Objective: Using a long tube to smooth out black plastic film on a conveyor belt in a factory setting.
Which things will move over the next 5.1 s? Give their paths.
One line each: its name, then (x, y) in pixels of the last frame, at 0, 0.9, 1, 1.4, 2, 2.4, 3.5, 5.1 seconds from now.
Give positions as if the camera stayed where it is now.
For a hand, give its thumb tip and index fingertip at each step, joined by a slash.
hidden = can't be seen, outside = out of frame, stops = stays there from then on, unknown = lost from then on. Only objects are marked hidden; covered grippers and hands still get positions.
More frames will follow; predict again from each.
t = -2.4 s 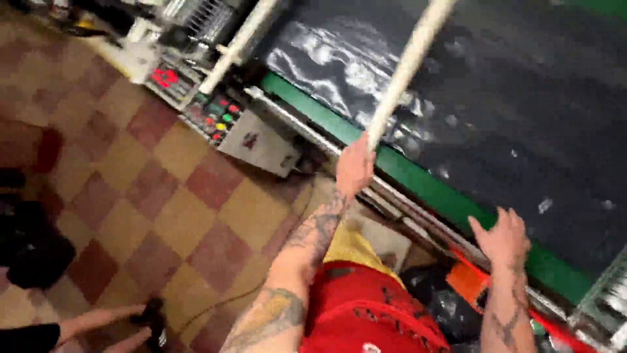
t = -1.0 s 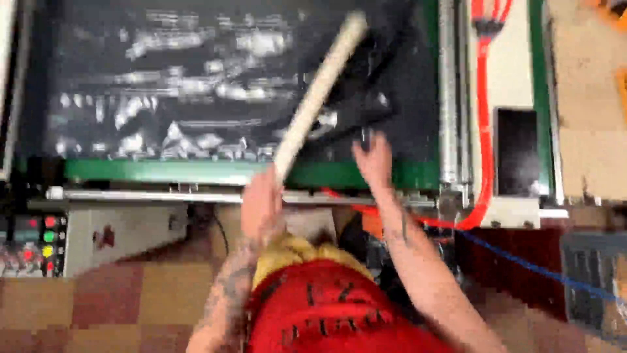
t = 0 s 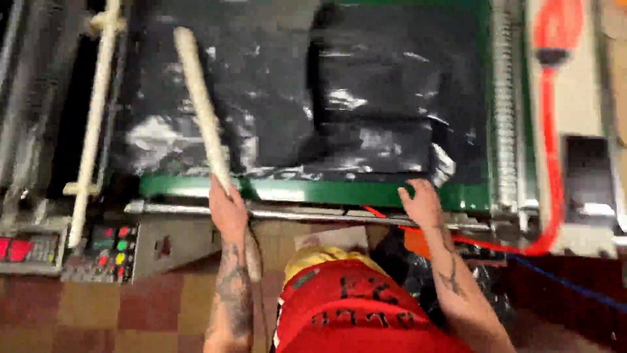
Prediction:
long white tube: (216, 152) (397, 171) (396, 149) (383, 101) (201, 193) (222, 162) (175, 162) (267, 119)
black plastic film sheets: (299, 93) (310, 102) (306, 99) outside stops
left hand: (237, 185)/(217, 175) (373, 204)/(376, 179) (369, 189)/(368, 164) (382, 124)/(371, 102) (226, 236)/(202, 225) (225, 185)/(210, 171) (207, 186)/(182, 185) (313, 144)/(309, 125)
right hand: (403, 192)/(409, 185) (415, 193)/(429, 176) (411, 192)/(432, 177) (404, 202)/(419, 188) (411, 209)/(424, 227) (416, 213)/(430, 235) (406, 203)/(414, 198) (392, 197)/(404, 182)

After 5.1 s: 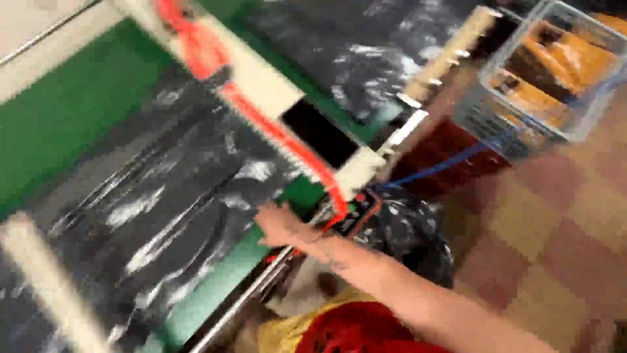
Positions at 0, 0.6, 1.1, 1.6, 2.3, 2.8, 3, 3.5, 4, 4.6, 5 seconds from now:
long white tube: (69, 314) outside outside outside (167, 250) outside outside (178, 237) (191, 238) outside (117, 326)
black plastic film sheets: (137, 216) (138, 220) (121, 229) (90, 292) (125, 246) (125, 246) (125, 246) (130, 239) (125, 248) (114, 225) (111, 236)
right hand: (256, 242)/(255, 220) (261, 238)/(256, 218) (266, 231)/(262, 208) (262, 224)/(255, 203) (247, 212)/(251, 206) (259, 222)/(256, 203) (260, 220)/(257, 200) (250, 225)/(247, 205) (250, 224)/(248, 209) (213, 238)/(210, 214) (255, 240)/(261, 233)

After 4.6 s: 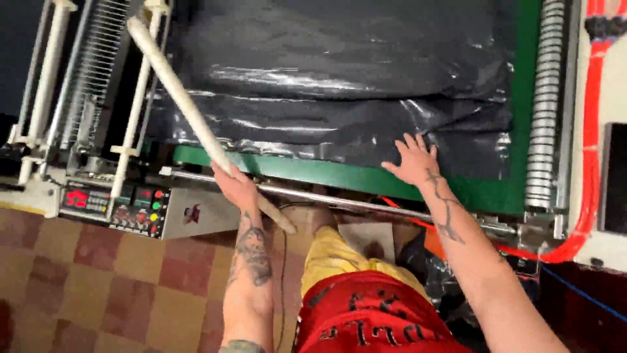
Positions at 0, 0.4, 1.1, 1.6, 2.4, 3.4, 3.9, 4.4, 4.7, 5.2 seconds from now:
long white tube: (203, 132) (290, 151) (370, 147) (390, 154) (423, 165) (199, 140) (319, 133) (362, 144) (221, 141) (194, 142)
black plastic film sheets: (338, 83) (336, 91) (306, 88) (326, 87) (319, 72) (338, 92) (313, 80) (322, 101) stops
left hand: (235, 166)/(213, 162) (298, 176)/(284, 162) (346, 193)/(341, 171) (250, 176)/(242, 170) (413, 198)/(408, 174) (229, 163)/(207, 161) (322, 178)/(310, 166) (342, 185)/(340, 169) (241, 166)/(221, 159) (224, 160)/(203, 160)
right hand: (384, 164)/(398, 144) (413, 201)/(418, 200) (416, 193)/(429, 178) (407, 193)/(419, 181) (417, 187)/(425, 171) (415, 183)/(430, 168) (412, 180)/(424, 167) (432, 175)/(438, 163) (419, 179)/(437, 164) (420, 181)/(435, 165)

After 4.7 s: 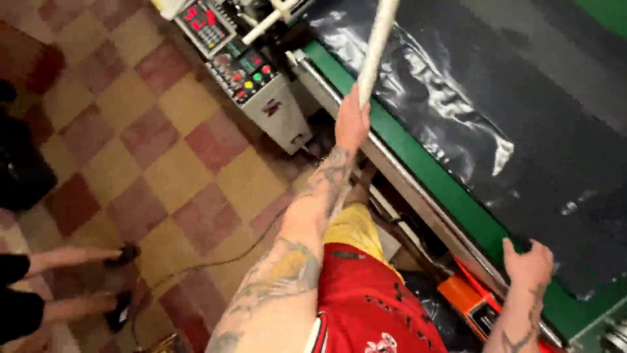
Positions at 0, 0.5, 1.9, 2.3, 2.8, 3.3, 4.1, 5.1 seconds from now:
long white tube: (370, 69) (343, 51) (376, 58) (355, 43) (535, 191) (513, 146) (363, 37) (516, 192)
black plastic film sheets: (490, 113) (490, 113) (490, 113) (490, 113) (515, 84) (491, 91) (516, 94) (522, 82)
left hand: (367, 105)/(355, 85) (353, 88)/(336, 73) (363, 106)/(355, 89) (354, 88)/(342, 70) (491, 206)/(501, 183) (468, 167)/(478, 146) (358, 75)/(350, 54) (453, 204)/(471, 186)
right hand: (507, 239)/(532, 240) (500, 240)/(524, 238) (544, 239)/(547, 244) (501, 239)/(511, 240) (498, 238)/(509, 240) (541, 204)/(542, 213) (561, 269)/(588, 295) (547, 227)/(573, 229)

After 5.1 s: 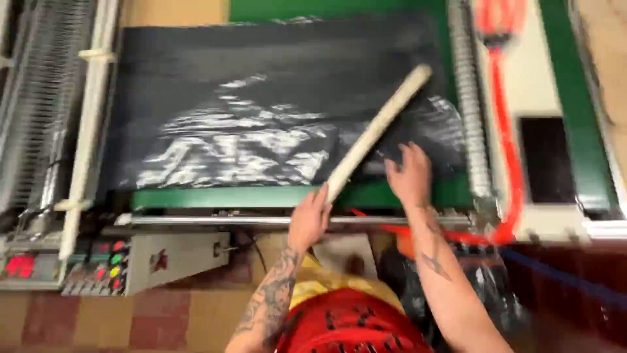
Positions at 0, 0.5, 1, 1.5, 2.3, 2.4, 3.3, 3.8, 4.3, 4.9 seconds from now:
long white tube: (351, 162) (165, 188) (297, 163) (331, 142) (154, 171) (161, 173) (167, 167) (164, 162) (168, 175) (255, 167)
black plastic film sheets: (279, 103) (289, 125) (269, 113) (276, 112) (266, 124) stops
left hand: (329, 207)/(325, 185) (189, 199)/(166, 198) (301, 192)/(288, 178) (316, 190)/(309, 169) (194, 203)/(173, 202) (194, 204)/(172, 202) (201, 205)/(190, 201) (198, 198)/(178, 196) (198, 203)/(181, 202) (263, 195)/(249, 185)
right hand: (389, 163)/(401, 149) (388, 202)/(395, 202) (381, 208)/(390, 213) (404, 143)/(403, 151) (382, 205)/(393, 216) (382, 207)/(392, 219) (379, 201)/(393, 217) (389, 191)/(388, 180) (374, 176)/(380, 173) (371, 205)/(380, 208)

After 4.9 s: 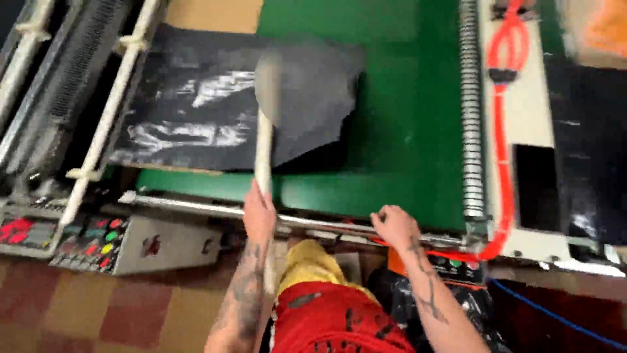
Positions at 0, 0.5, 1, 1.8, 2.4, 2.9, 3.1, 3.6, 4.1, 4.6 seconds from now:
long white tube: (263, 167) (359, 179) (196, 150) (179, 157) (172, 165) (354, 172) (353, 156) (215, 150) (174, 170) (382, 171)
black plastic film sheets: (240, 103) (282, 115) (283, 121) (283, 121) (283, 121) (276, 115) (277, 113) (284, 111) (284, 111) (271, 112)
left hand: (267, 195)/(254, 184) (344, 212)/(339, 190) (210, 194)/(191, 184) (204, 196)/(183, 190) (196, 191)/(173, 185) (355, 203)/(344, 181) (348, 205)/(339, 182) (231, 199)/(212, 188) (194, 192)/(173, 185) (368, 213)/(360, 190)
right hand: (371, 215)/(379, 219) (371, 201)/(381, 189) unknown

